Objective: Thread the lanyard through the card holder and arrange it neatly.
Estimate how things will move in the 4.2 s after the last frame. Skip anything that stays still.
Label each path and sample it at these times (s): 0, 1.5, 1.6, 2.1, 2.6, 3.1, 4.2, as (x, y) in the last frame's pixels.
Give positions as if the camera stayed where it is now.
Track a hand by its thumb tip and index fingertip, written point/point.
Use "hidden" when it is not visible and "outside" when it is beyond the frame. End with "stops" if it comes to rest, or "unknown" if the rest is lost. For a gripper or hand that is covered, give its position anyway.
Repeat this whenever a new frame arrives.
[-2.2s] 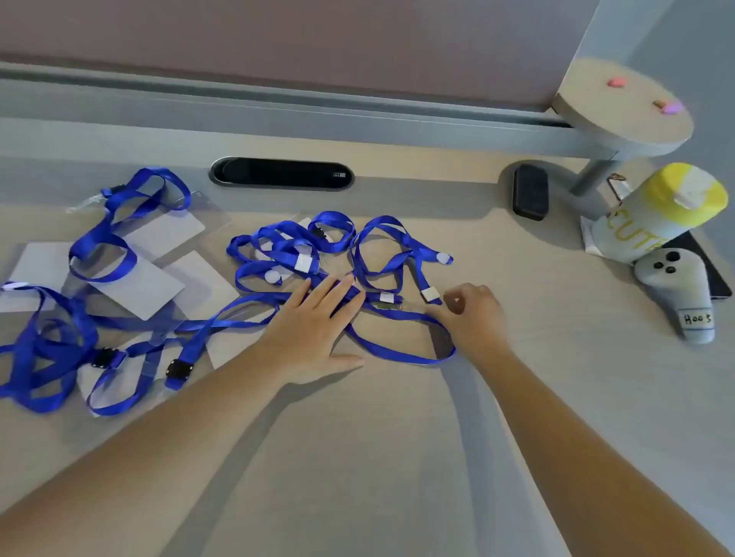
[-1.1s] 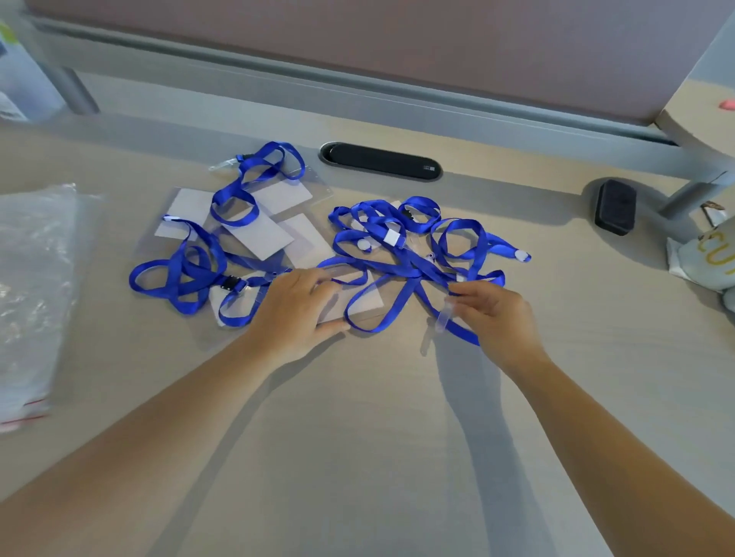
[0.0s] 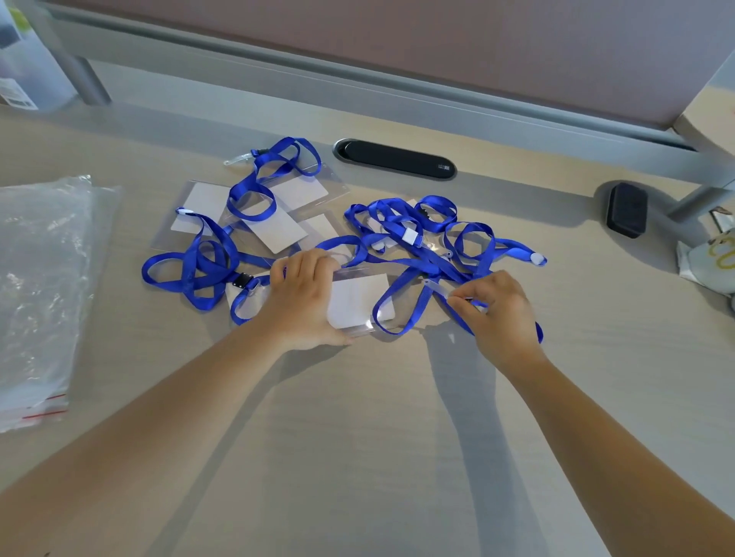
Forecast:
blue lanyard with black buckle: (482, 253) (537, 311) (555, 307) (660, 348) outside outside outside
clear card holder with white card: (358, 301) (458, 285) (475, 286) (619, 283) (689, 274) (672, 261) (593, 282)
left hand: (353, 335)/(335, 261) (454, 323)/(435, 239) (481, 292)/(460, 266) (663, 241)/(636, 248) (731, 221)/(731, 242) outside (670, 244)/(698, 203)
right hand: (450, 291)/(447, 293) (513, 270)/(534, 286) (531, 257)/(558, 276) (672, 261)/(727, 291) outside outside outside

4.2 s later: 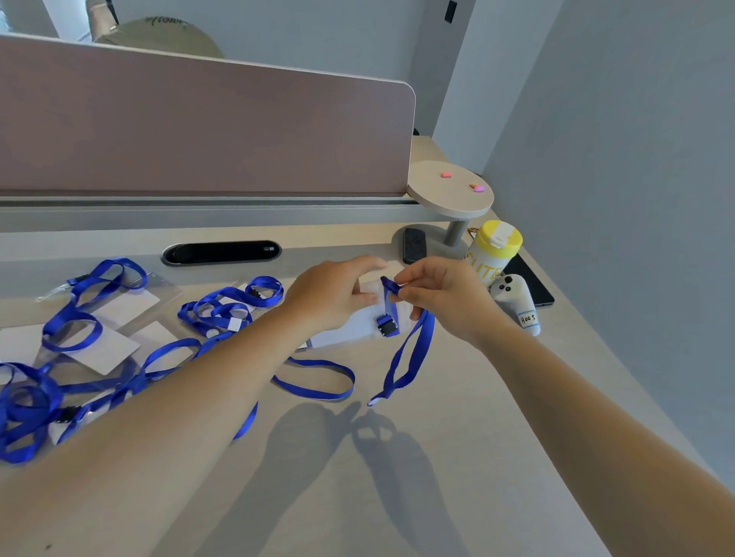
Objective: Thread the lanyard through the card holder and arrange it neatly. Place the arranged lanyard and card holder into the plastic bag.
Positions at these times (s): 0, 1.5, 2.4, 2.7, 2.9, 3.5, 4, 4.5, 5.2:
blue lanyard with black buckle: (416, 339) (391, 320) (379, 329) (374, 310) (373, 298) (363, 289) (336, 319) (222, 369) (7, 476)
clear card holder with white card: (350, 322) (330, 317) (337, 338) (334, 330) (330, 320) (324, 315) (299, 344) (180, 400) outside
left hand: (378, 286)/(389, 256) (357, 288)/(367, 272) (370, 307)/(385, 298) (360, 289)/(365, 281) (354, 276)/(345, 272) (350, 279)/(339, 281) (320, 316)/(311, 317) (111, 453)/(85, 423) outside
right hand: (399, 289)/(394, 284) (401, 314)/(390, 306) (393, 285)/(380, 291) (381, 294)/(377, 281) (371, 298)/(374, 297) (352, 294)/(369, 275) (326, 331)/(330, 332) (218, 384)/(227, 391) (6, 487)/(31, 493)

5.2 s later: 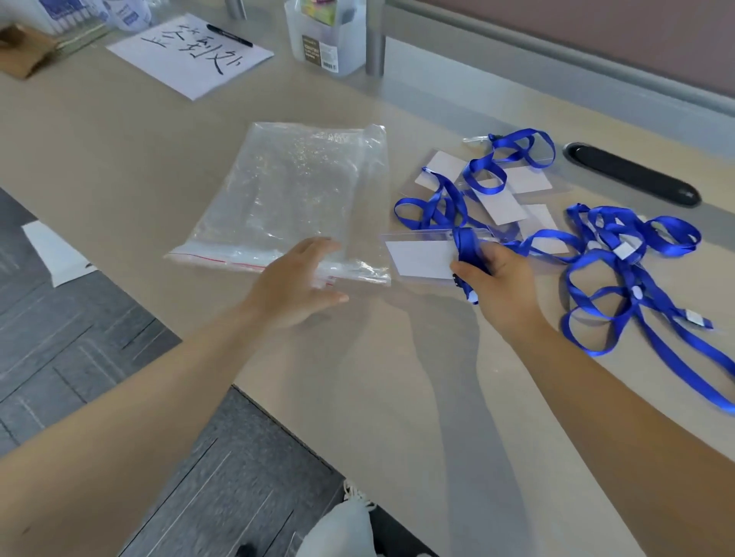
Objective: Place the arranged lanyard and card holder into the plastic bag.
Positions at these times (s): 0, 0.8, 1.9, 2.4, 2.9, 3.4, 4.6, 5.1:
blue lanyard with black buckle: (467, 253) (485, 224) (502, 236) (618, 244) outside outside outside (659, 306)
clear card holder with white card: (425, 256) (434, 229) (451, 243) (566, 225) (734, 250) outside outside (642, 291)
clear zip bag with red seal: (301, 201) (334, 204) (367, 209) (463, 210) (583, 244) (626, 272) (659, 248) (624, 262)
left hand: (348, 292)/(340, 241) (301, 254)/(318, 241) (364, 275)/(387, 234) (481, 252)/(513, 211) (622, 236)/(692, 194) (648, 227)/(677, 208) (644, 136)/(664, 125) (587, 224)/(600, 220)
right hand: (452, 259)/(483, 276) (468, 230)/(489, 247) (485, 246)/(480, 246) (618, 250)/(598, 238) outside outside/(712, 185) outside (718, 275)/(729, 249)

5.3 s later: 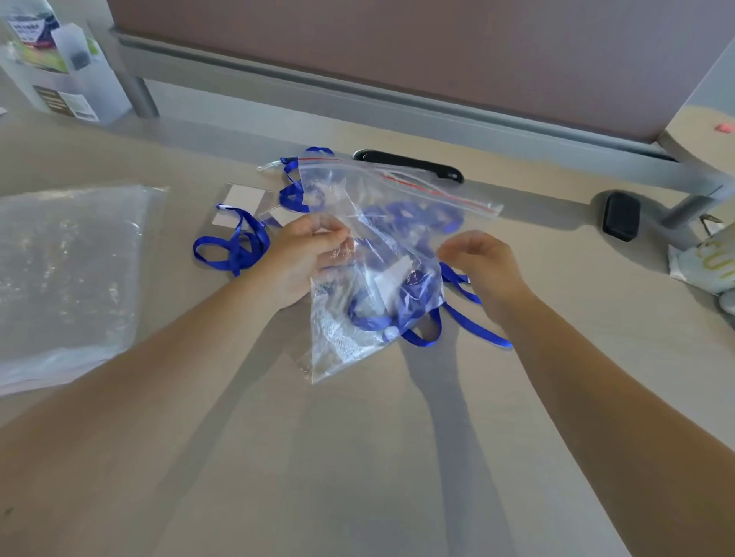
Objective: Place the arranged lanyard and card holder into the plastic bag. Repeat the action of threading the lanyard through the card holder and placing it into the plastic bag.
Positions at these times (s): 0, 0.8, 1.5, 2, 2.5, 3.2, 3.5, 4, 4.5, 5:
blue lanyard with black buckle: (397, 304) (480, 464) hidden outside outside (708, 546) stops
clear card holder with white card: (381, 293) (490, 506) hidden outside outside outside stops
clear zip bag with red seal: (377, 262) (506, 300) outside outside (718, 482) (713, 436) stops
left hand: (348, 234)/(347, 233) (432, 234)/(430, 224) outside outside (724, 413)/outside (687, 403)/(683, 353) (613, 403)/(611, 354) (441, 357)/(435, 314) (424, 319)/(420, 271) (421, 322)/(413, 261)
right hand: (437, 253)/(443, 250) (613, 287)/(644, 294) unknown

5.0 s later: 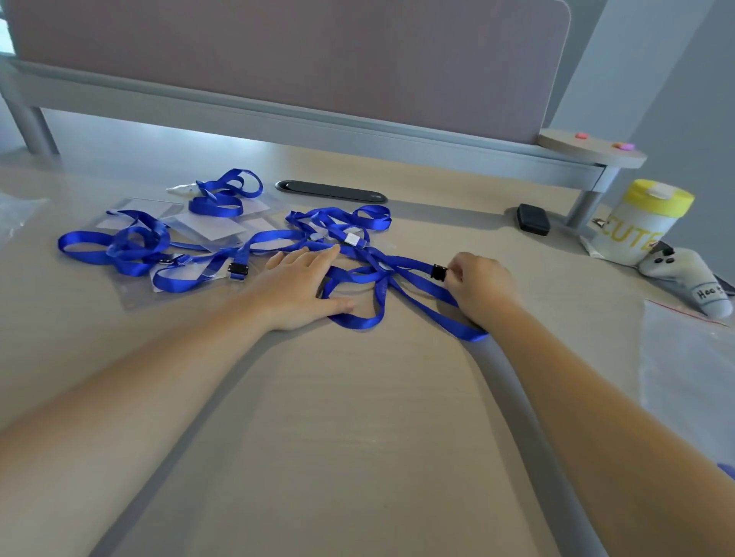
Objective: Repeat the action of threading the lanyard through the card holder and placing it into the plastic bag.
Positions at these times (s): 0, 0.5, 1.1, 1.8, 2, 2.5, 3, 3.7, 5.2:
blue lanyard with black and white buckle: (402, 281) (419, 327) (386, 329) (374, 328) (372, 328) (391, 333) (414, 340) (410, 337) (428, 344)
clear card holder with white card: (260, 230) (260, 230) (260, 230) (287, 246) (295, 251) (316, 264) (320, 260) (323, 265) (387, 246)
left hand: (359, 300)/(342, 241) (370, 336)/(347, 291) (321, 301)/(312, 264) (273, 271)/(256, 235) (275, 264)/(276, 246) (344, 282)/(349, 279) (338, 267)/(336, 258) (351, 278)/(339, 238) (373, 226)/(391, 218)
right hand: (452, 266)/(451, 276) (479, 298)/(465, 286) (472, 268)/(490, 281) (408, 262)/(413, 263) (403, 269)/(407, 265) (435, 274)/(434, 255) (465, 289)/(455, 280) (445, 277)/(437, 270) (487, 256)/(481, 262)

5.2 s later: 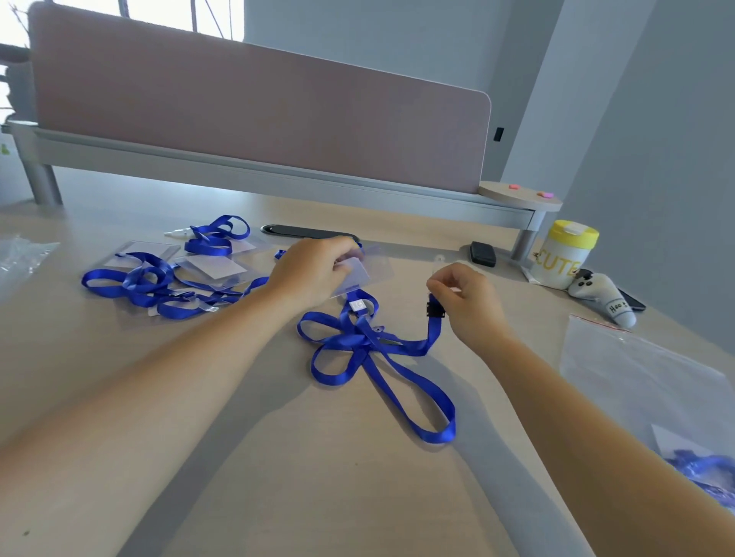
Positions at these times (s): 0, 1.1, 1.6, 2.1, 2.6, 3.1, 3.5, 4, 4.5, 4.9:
blue lanyard with black and white buckle: (390, 348) (438, 355) (432, 356) (428, 343) (419, 323) (404, 327) (390, 321) (412, 294) (422, 291) (439, 273)
clear card holder with white card: (356, 273) (409, 292) (401, 293) (371, 261) (303, 274) (306, 301) (316, 305) (330, 264) (332, 260) (320, 256)
left hand: (344, 256)/(358, 251) (419, 265)/(426, 254) (418, 241)/(418, 250) (395, 211)/(389, 216) (337, 237)/(333, 244) (350, 283)/(347, 283) (362, 282)/(355, 281) (376, 227)/(381, 205) (364, 210)/(355, 212) (353, 198)/(345, 195)
right hand: (431, 277)/(427, 282) (454, 264)/(456, 259) (446, 263)/(455, 266) (430, 252)/(438, 247) (396, 258)/(400, 268) (386, 267)/(381, 266) (372, 252)/(372, 249) (382, 199)/(374, 194) (395, 214)/(399, 209) (402, 233)/(390, 257)

